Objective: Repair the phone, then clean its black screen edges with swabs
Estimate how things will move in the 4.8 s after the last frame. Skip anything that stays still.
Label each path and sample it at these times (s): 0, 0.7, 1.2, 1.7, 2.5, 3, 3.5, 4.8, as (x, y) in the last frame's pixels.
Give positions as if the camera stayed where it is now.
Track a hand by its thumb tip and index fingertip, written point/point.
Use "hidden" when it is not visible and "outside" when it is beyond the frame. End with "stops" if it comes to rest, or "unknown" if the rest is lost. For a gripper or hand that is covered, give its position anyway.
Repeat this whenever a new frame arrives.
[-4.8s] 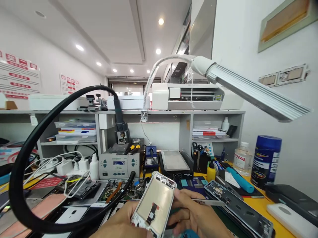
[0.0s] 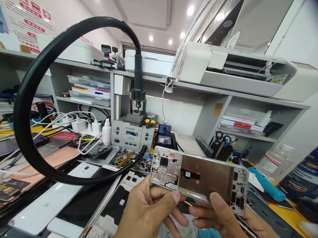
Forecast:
silver phone frame with screen assembly: (198, 177) (181, 172) (179, 175) (183, 180) (192, 186) (185, 187) (183, 200) (188, 205)
metal tweezers: hidden (279, 228) (259, 204) (257, 202) (238, 188) (239, 189) hidden (248, 236)
left hand: (188, 190)/(179, 186) (169, 174)/(168, 179) (166, 178)/(163, 174) (166, 170)/(171, 174) (175, 188)/(172, 181) (177, 193)/(186, 191) (182, 203)/(196, 209) (181, 213)/(191, 211)

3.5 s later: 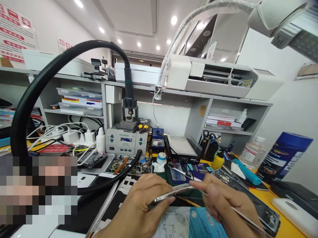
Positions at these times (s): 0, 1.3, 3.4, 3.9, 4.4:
metal tweezers: hidden (223, 213) hidden hidden (238, 214)
left hand: (173, 195)/(185, 197) (173, 204)/(181, 201) (167, 203)/(181, 198) stops

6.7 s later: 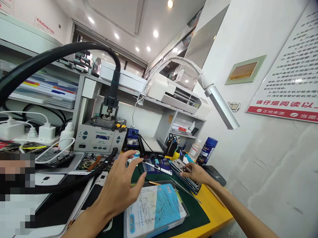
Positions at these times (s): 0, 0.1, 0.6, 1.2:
metal tweezers: (185, 189) (185, 189) (185, 189) (164, 164)
left hand: (142, 172)/(143, 160) (142, 172)/(143, 160) (136, 164)/(138, 154) (126, 154)/(124, 152)
right hand: (184, 172)/(184, 168) (184, 172)/(184, 168) (185, 160)/(184, 159) (156, 158)/(152, 160)

